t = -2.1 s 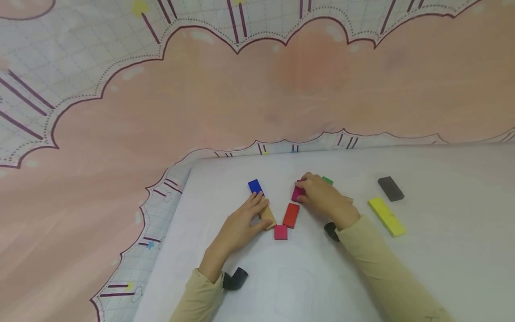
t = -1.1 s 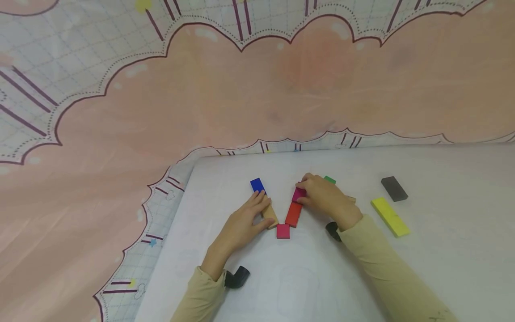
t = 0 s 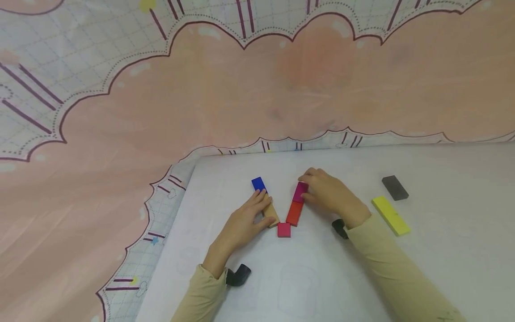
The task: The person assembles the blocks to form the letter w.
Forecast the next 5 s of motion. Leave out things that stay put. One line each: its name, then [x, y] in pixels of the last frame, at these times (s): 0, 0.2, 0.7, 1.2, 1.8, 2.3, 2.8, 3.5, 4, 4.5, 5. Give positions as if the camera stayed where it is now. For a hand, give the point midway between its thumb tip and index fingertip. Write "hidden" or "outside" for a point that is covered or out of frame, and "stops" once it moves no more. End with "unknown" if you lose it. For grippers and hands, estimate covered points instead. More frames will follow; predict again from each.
small green square block: [330, 179] [330, 179] [330, 179] [330, 179] [327, 182] [328, 180] [328, 180] [328, 180] [326, 179] [323, 178] [319, 178]
right hand: [296, 189] [300, 187] [309, 186] [312, 183] [316, 183] [321, 181] [323, 181] [322, 181] [321, 180] [319, 178] [314, 178]

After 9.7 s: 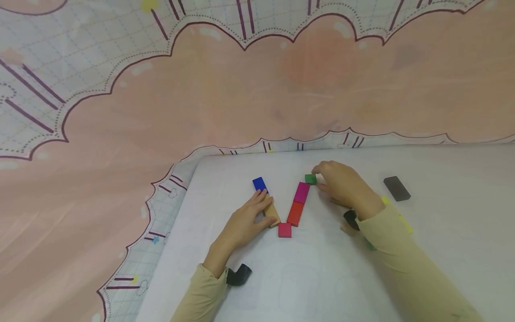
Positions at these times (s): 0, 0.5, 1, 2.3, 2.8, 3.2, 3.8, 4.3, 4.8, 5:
striped brown wooden block: hidden [335, 202] [335, 202] [337, 198] [337, 198] [335, 196] [332, 195] [329, 192] stops
right hand: [311, 181] [318, 186] [323, 193] [330, 200] [330, 199] [329, 198] [326, 196] [322, 194] stops

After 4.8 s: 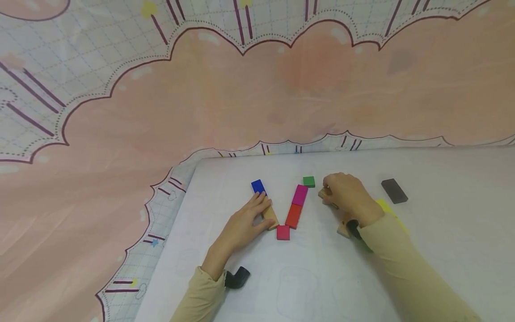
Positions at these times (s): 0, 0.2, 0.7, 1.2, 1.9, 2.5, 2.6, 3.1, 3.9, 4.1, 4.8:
right hand: [318, 197] [317, 196] [314, 194] [313, 193] [312, 193] [311, 191] [312, 192] [311, 189] [320, 196] [323, 200] [331, 216]

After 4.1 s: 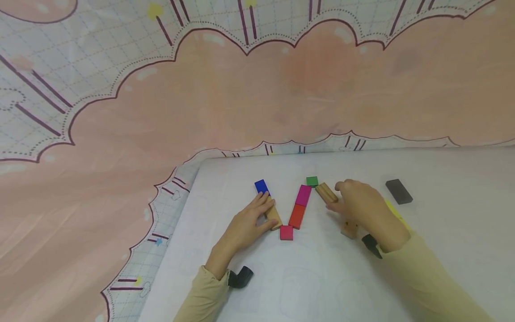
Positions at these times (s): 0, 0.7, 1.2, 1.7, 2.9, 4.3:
pale wooden block: [350, 228] [350, 228] [350, 228] [353, 220] [350, 220] [344, 218]
right hand: [326, 200] [335, 216] [339, 226] [341, 230] [339, 224] [339, 222]

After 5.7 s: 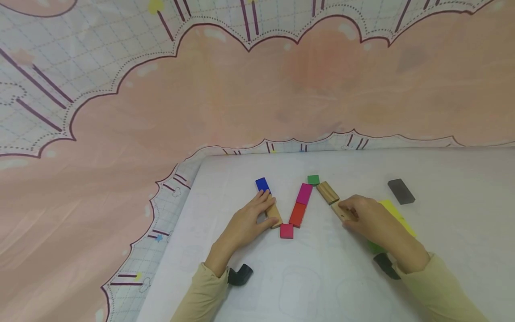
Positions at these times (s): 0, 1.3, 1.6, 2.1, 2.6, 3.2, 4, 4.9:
left hand: [272, 209] [289, 213] [293, 215] unknown
right hand: [336, 216] [335, 214] [335, 215] [334, 215] [334, 214] [347, 222] [362, 242] [368, 247]

